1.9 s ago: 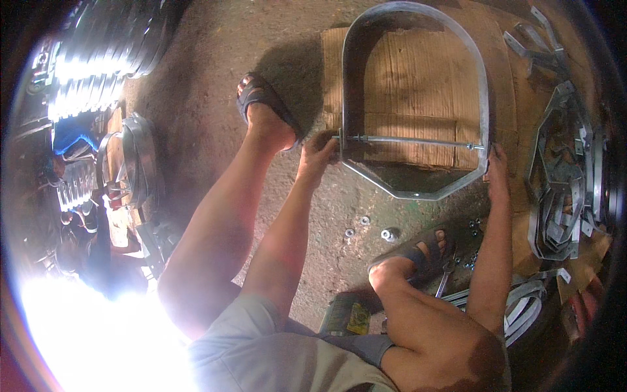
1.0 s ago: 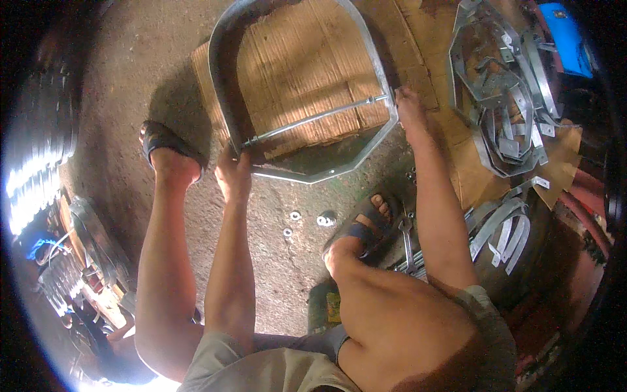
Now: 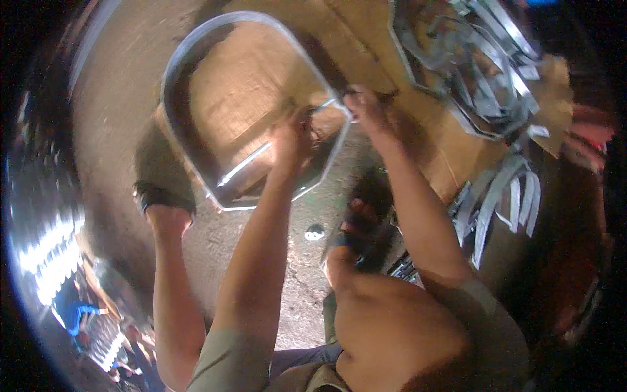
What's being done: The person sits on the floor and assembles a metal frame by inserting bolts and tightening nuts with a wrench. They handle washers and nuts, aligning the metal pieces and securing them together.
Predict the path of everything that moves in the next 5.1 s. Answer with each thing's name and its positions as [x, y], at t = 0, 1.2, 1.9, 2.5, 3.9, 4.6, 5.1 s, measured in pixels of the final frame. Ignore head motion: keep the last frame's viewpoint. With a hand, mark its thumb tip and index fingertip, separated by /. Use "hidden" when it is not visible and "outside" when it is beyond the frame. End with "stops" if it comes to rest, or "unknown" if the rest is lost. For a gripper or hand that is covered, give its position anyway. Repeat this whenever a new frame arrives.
left hand: [310, 125]/[308, 107] [307, 118]/[303, 116] [307, 119]/[304, 117] [308, 121]/[303, 119] [314, 118]/[308, 115] [308, 119]/[304, 114] [307, 121]/[304, 118]
right hand: [342, 97]/[345, 89] [325, 117]/[351, 80] [323, 112]/[355, 79] [322, 113]/[352, 80] [331, 109]/[356, 79] [327, 110]/[351, 83] [331, 111]/[348, 83]

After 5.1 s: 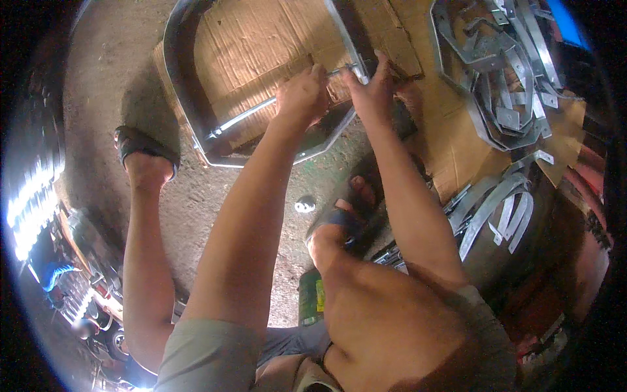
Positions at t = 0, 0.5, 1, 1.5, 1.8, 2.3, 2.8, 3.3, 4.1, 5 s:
left hand: [325, 83]/[320, 79] [330, 83]/[325, 76] [327, 82]/[322, 77] [333, 77]/[323, 73] [332, 77]/[322, 73] [235, 129]/[238, 106] [137, 279]/[128, 256] [223, 290]/[218, 255] [242, 240]/[238, 206] [209, 242]/[199, 199]
right hand: [352, 78]/[376, 54] [354, 73]/[384, 52] [349, 72]/[379, 51] [354, 70]/[380, 51] [360, 75]/[380, 52] [402, 124]/[417, 104] [423, 168]/[426, 163] [302, 201]/[301, 195] [324, 171]/[327, 165] [305, 195]/[298, 189]

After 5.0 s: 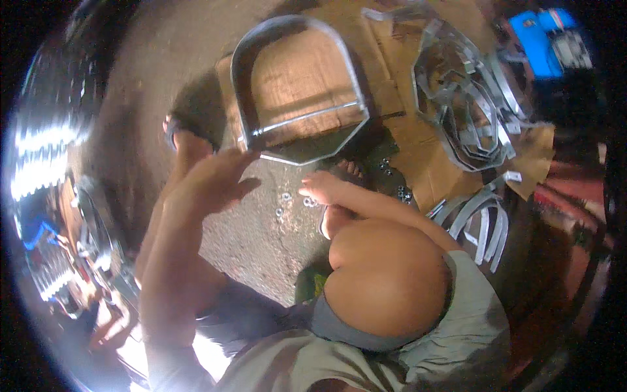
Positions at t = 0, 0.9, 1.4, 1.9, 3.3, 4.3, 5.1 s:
flat steel washer: [305, 191] [371, 106] [363, 102] [360, 100] hidden hidden hidden
flat steel washer: [279, 212] [279, 212] [279, 212] [279, 212] [279, 212] [273, 208] [230, 144]
left hand: [247, 184]/[246, 156] [214, 208]/[212, 183] [208, 202]/[209, 181] [206, 199]/[207, 179] [236, 198]/[235, 183] [276, 213]/[270, 208] [230, 145]/[227, 141]
right hand: [305, 197]/[300, 193] [375, 102]/[380, 102] [360, 98]/[365, 100] [361, 98]/[363, 100] [383, 169]/[394, 159] [378, 170]/[386, 164] [379, 162]/[385, 157]

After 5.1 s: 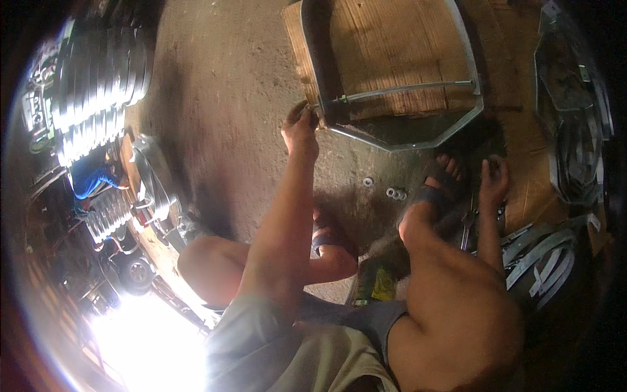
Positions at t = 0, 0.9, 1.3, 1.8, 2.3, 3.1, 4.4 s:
steel hex nut: hidden hidden [486, 163] [485, 163] [486, 159] [481, 160] [460, 146]
left hand: [310, 109]/[307, 103] [313, 103]/[316, 101] [310, 99]/[310, 98] [304, 104]/[302, 102] [305, 109]/[304, 109] [310, 111]/[301, 107] [391, 135]/[386, 121]
right hand: [486, 162]/[492, 156] [490, 143]/[490, 138] [518, 170]/[518, 168] [483, 169]/[491, 160] [479, 159]/[487, 154] [479, 161]/[487, 156] [461, 154]/[469, 144]

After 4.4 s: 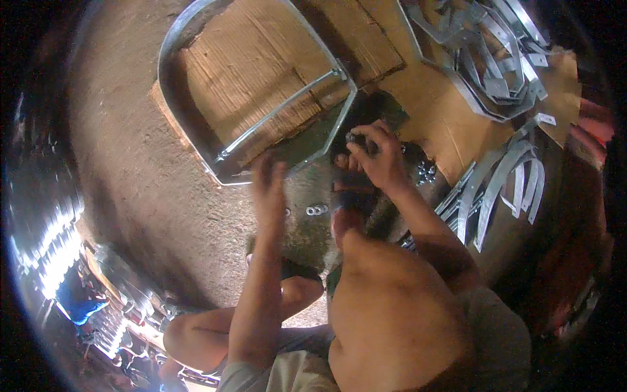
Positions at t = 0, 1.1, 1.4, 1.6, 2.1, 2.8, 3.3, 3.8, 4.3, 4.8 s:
steel hex nut: hidden [340, 152] [346, 159] [349, 158] [345, 143] [341, 136] hidden hidden hidden hidden
steel hex nut: [351, 138] [375, 132] [381, 130] [377, 128] [376, 128] [381, 115] [358, 62] [352, 62] stops
left hand: [277, 164]/[270, 153] [330, 152]/[340, 140] [346, 161]/[346, 149] [348, 164]/[343, 146] [346, 150]/[336, 126] [342, 147]/[334, 128] [193, 197]/[196, 192] [283, 113]/[272, 102] [291, 111]/[285, 104] [291, 110]/[285, 105]
right hand: [354, 146]/[358, 132] [382, 133]/[374, 122] [384, 131]/[374, 115] [378, 133]/[379, 108] [372, 136]/[379, 105] [376, 121]/[381, 118] [359, 66]/[356, 58] [355, 64]/[352, 58] [354, 67]/[350, 61] [351, 61]/[350, 64]

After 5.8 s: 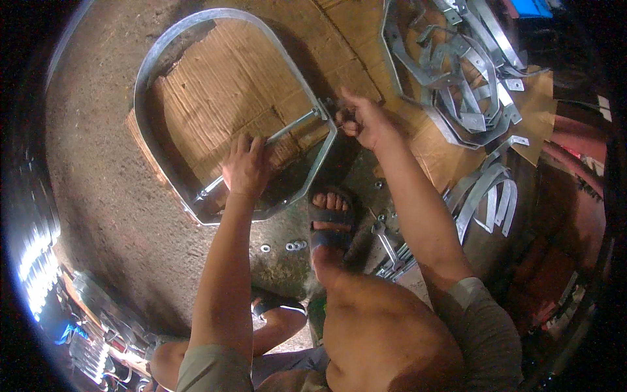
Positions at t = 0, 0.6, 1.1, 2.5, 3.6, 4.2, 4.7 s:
right hand: [344, 91]/[340, 106] [344, 96]/[337, 107] [349, 98]/[345, 109] [315, 117]/[338, 87] [312, 107]/[333, 85] [315, 114]/[334, 90] [329, 99]/[329, 92]

